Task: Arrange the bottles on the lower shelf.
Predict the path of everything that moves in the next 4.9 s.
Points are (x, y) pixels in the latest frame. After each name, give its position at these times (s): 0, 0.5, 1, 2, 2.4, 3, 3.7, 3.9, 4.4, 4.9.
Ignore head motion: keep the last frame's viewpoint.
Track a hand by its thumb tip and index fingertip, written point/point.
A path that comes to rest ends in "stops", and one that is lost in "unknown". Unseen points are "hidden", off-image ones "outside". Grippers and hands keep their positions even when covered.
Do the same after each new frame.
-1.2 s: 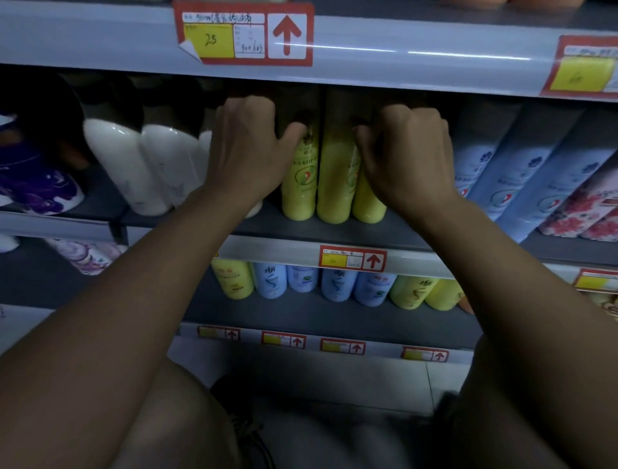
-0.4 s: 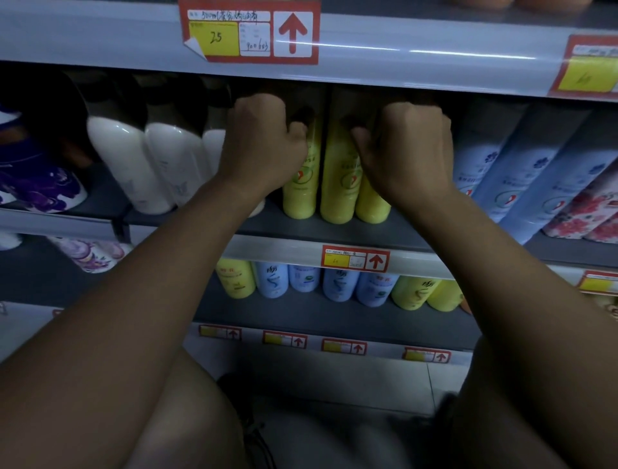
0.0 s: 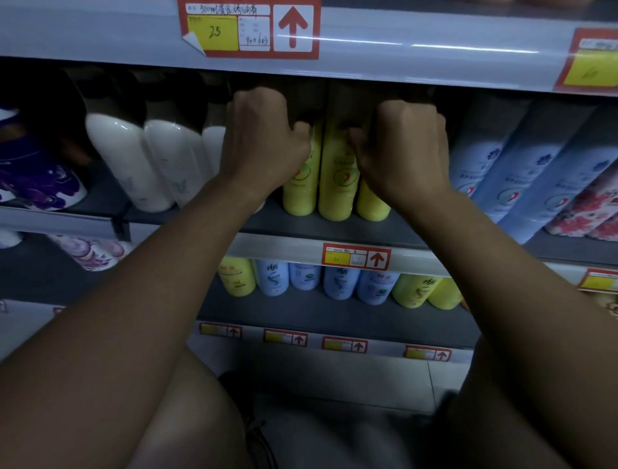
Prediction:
yellow spray bottle: (377, 171) (377, 170) (388, 157) stops
left hand: (299, 117)/(280, 138) (301, 119)/(280, 142) (299, 121)/(270, 126) (340, 192)/(324, 203) (333, 193)/(317, 200) (279, 199)/(271, 205) (166, 171)/(170, 180) (133, 170)/(140, 181) (84, 167)/(86, 176) (93, 116)/(100, 114)
right hand: (349, 128)/(375, 139) (349, 129)/(374, 141) (413, 129)/(413, 133) (368, 183)/(403, 170) (377, 186)/(408, 175) (382, 231)/(390, 241) (275, 219)/(280, 222) (239, 205)/(244, 209) (222, 205)/(221, 210) (245, 143)/(267, 122)

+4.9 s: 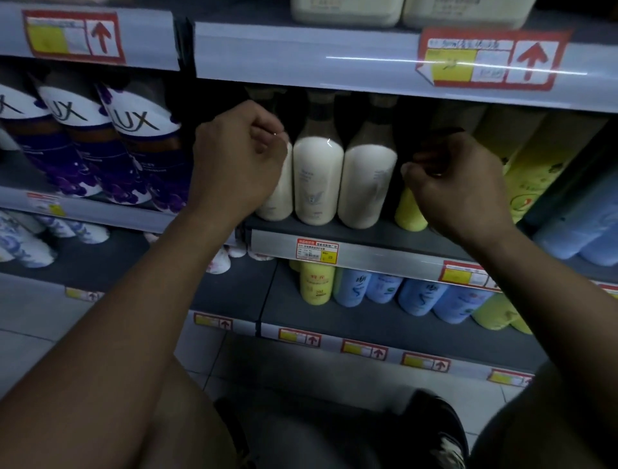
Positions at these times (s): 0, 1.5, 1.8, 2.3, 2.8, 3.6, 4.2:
yellow spray bottle: (541, 172) (541, 172) (541, 172) (541, 172) (541, 172) (531, 179) (531, 180)
left hand: (280, 133)/(281, 131) (324, 128)/(292, 144) (326, 128)/(293, 145) (322, 124)/(293, 129) (409, 159)/(413, 149) (463, 155)/(424, 153) (467, 161)/(417, 160)
right hand: (407, 162)/(422, 142) (367, 158)/(401, 151) (364, 159)/(400, 154) (404, 161)/(410, 148) (479, 183)/(469, 175) (524, 203)/(544, 189) (528, 206)/(546, 194)

